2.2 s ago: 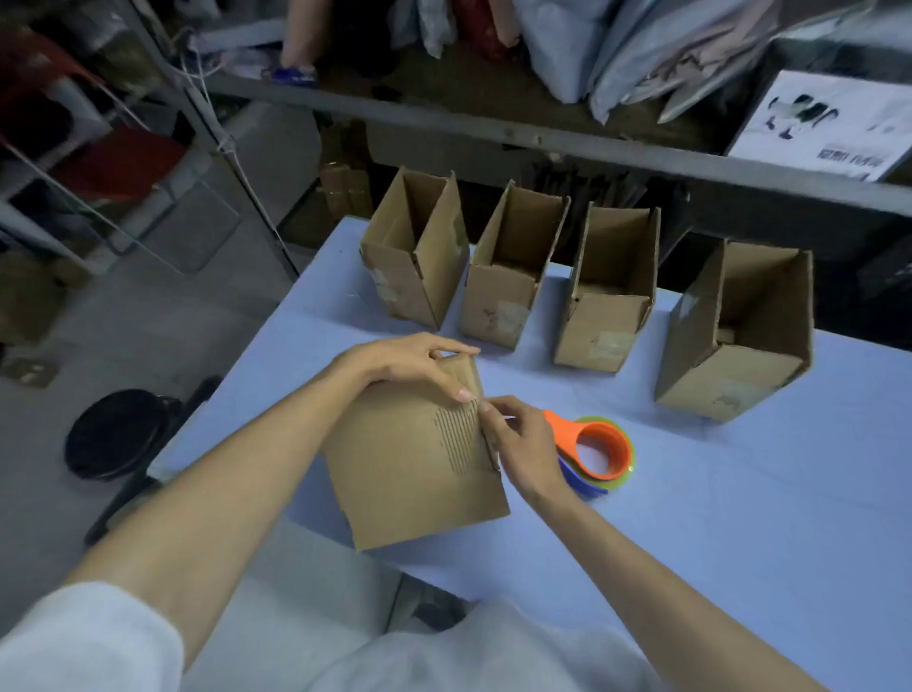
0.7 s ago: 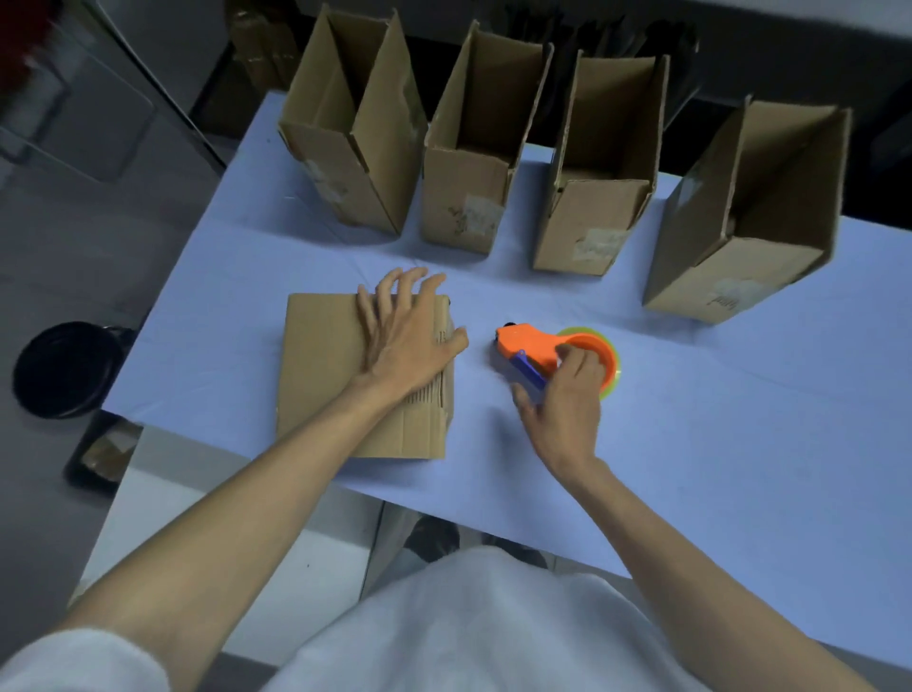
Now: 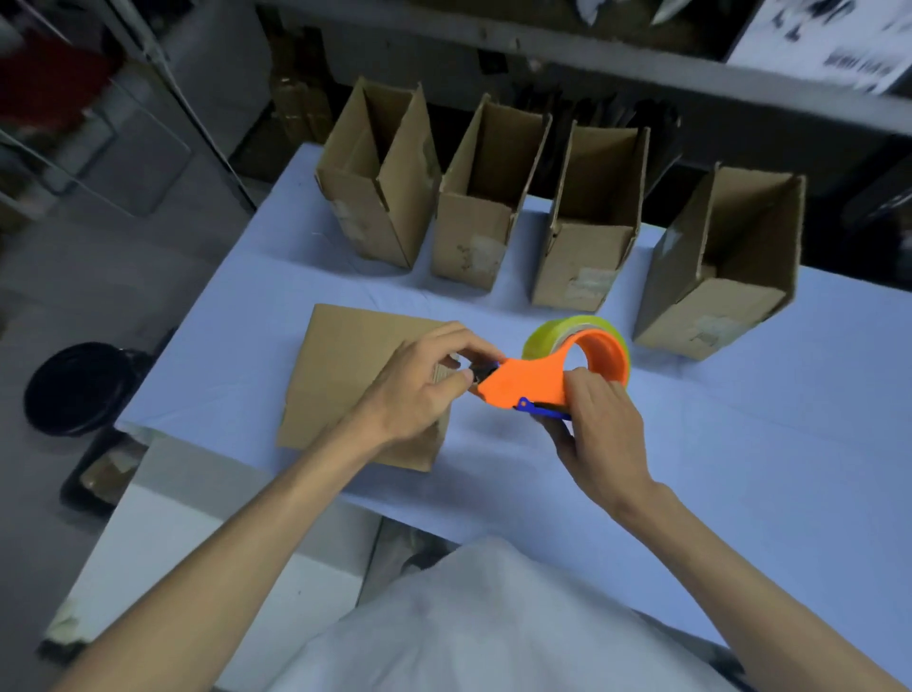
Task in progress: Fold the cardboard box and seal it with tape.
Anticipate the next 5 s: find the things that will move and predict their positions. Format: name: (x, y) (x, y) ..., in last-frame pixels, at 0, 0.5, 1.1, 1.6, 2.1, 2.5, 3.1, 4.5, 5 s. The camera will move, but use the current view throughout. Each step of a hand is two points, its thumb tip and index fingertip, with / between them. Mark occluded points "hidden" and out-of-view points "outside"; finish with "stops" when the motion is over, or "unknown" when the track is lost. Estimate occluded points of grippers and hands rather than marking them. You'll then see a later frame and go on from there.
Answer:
orange and blue tape dispenser: (556, 374) (509, 389) (504, 389) (534, 394) (523, 386) (519, 390) (501, 384) (523, 374) (489, 394)
left hand: (464, 375)/(501, 361) (451, 360)/(460, 365) (435, 362)/(439, 368) (402, 365)/(402, 373) (430, 373)/(416, 378) (427, 375)/(388, 332) (417, 394)/(435, 381) (462, 348)/(479, 353) (430, 370)/(440, 375)
right hand: (545, 406)/(569, 404) (521, 436)/(528, 369) (501, 419)/(511, 360) (539, 423)/(542, 375) (518, 388)/(539, 370) (500, 389)/(522, 375) (477, 377)/(479, 359) (511, 388)/(530, 344) (501, 428)/(500, 366)

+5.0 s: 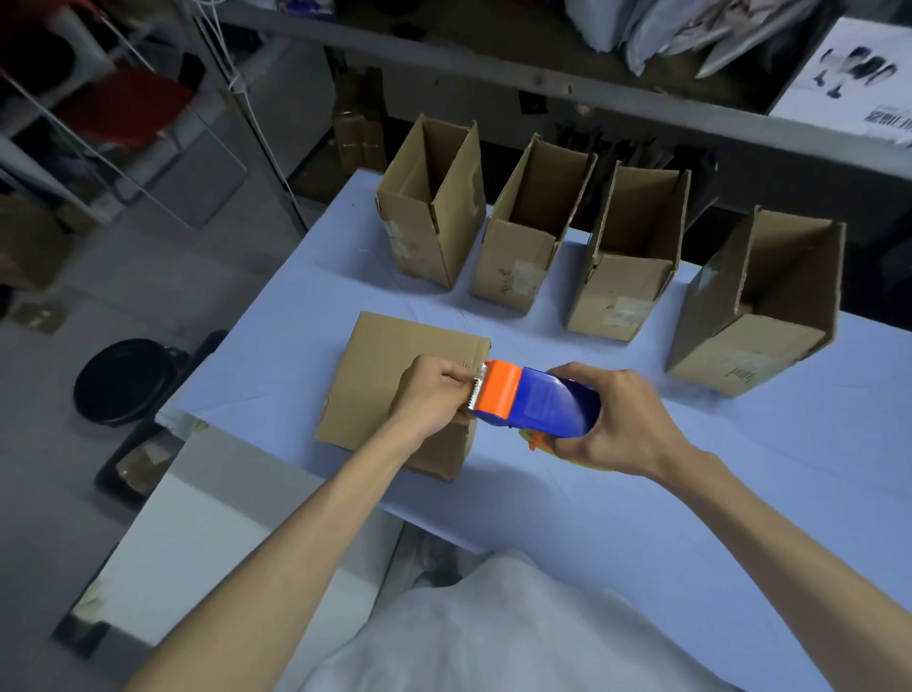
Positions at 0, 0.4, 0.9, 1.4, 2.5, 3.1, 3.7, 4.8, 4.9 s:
brown cardboard box: (405, 394) (405, 394) (407, 394) (404, 400) (395, 389) (397, 389) (368, 399) (432, 375) (434, 378)
orange and blue tape dispenser: (536, 404) (568, 431) (565, 431) (557, 427) (577, 373) (570, 410) (567, 416) stops
left hand: (470, 383)/(480, 389) (411, 375)/(401, 384) (433, 401)/(419, 403) (434, 402)/(393, 359) (461, 409)/(468, 407) (465, 359)/(465, 317) (395, 301)/(391, 305) (425, 368)/(367, 335) (429, 374)/(362, 325)
right hand: (539, 441)/(541, 383) (581, 464)/(572, 413) (568, 459)/(573, 419) (552, 450)/(567, 420) (583, 399)/(565, 354) (564, 456)/(575, 412) (452, 390)/(427, 396) (456, 374)/(471, 365) (459, 386)/(455, 378)

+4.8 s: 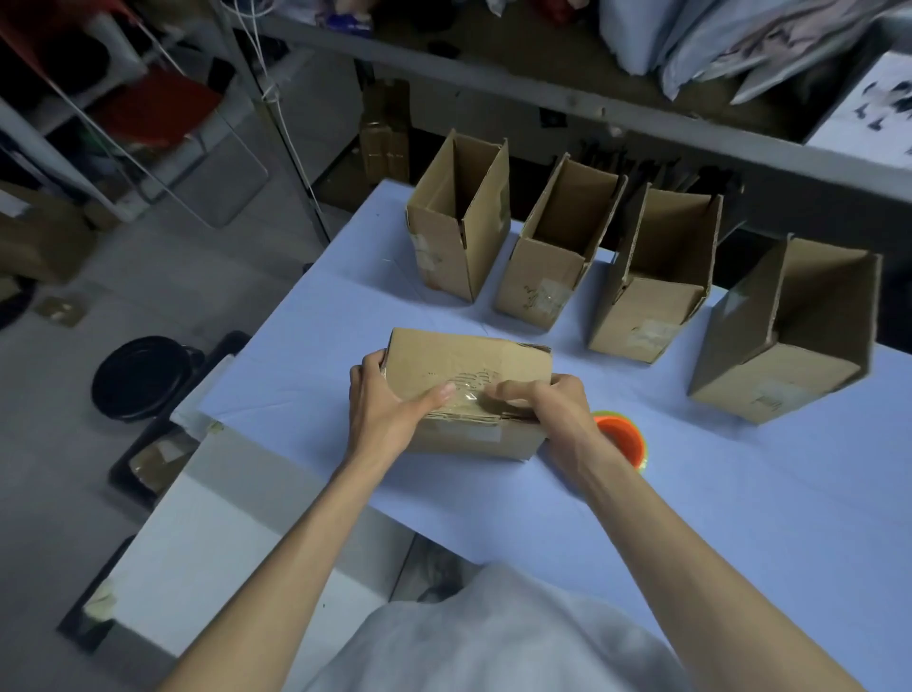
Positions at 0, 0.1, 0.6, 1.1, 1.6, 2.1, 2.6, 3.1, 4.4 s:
brown cardboard box: (465, 395) (467, 398) (469, 401) (472, 399) (471, 432) (465, 432) (466, 428) (467, 431) (444, 435)
left hand: (454, 386)/(396, 349) (459, 393)/(392, 339) (466, 402)/(388, 329) (451, 383)/(394, 347) (476, 386)/(465, 381) (454, 383)/(451, 392) (458, 455)/(461, 382) (461, 389)/(458, 373) (436, 355)/(443, 356)
right hand: (486, 393)/(500, 384) (489, 406)/(483, 397) (489, 414)/(488, 401) (474, 376)/(516, 372) (512, 358)/(533, 360) (474, 396)/(467, 395) (497, 464)/(482, 379) (482, 386)/(482, 393) (466, 360)/(479, 322)

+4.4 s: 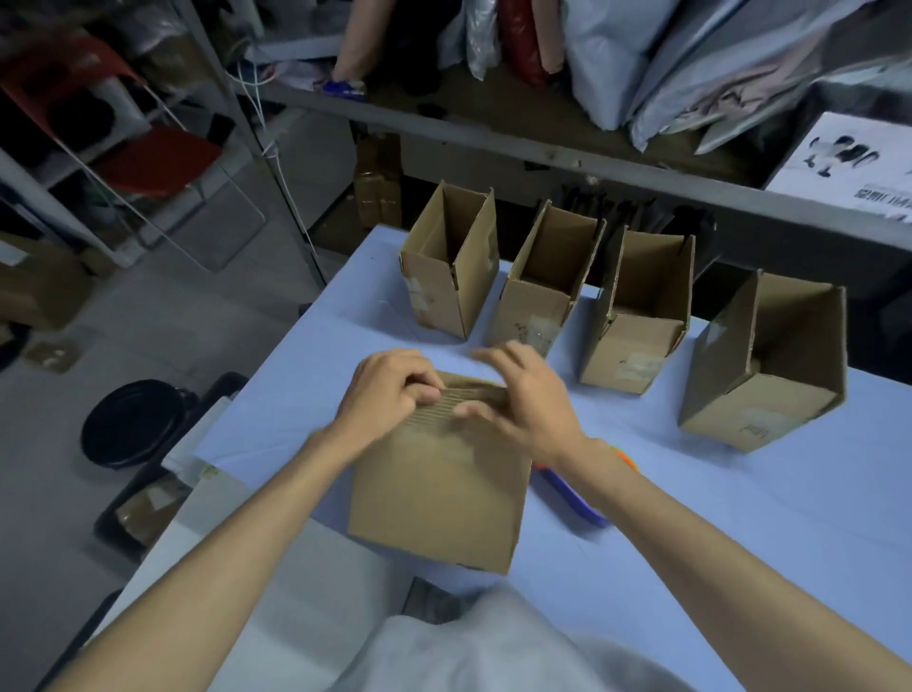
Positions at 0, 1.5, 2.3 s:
brown cardboard box: (442, 471) (376, 242) (372, 231)
left hand: (431, 392)/(438, 393) (346, 232)/(357, 215) (343, 229)/(350, 206)
right hand: (461, 396)/(472, 359) (393, 232)/(415, 196) (390, 235)/(406, 203)

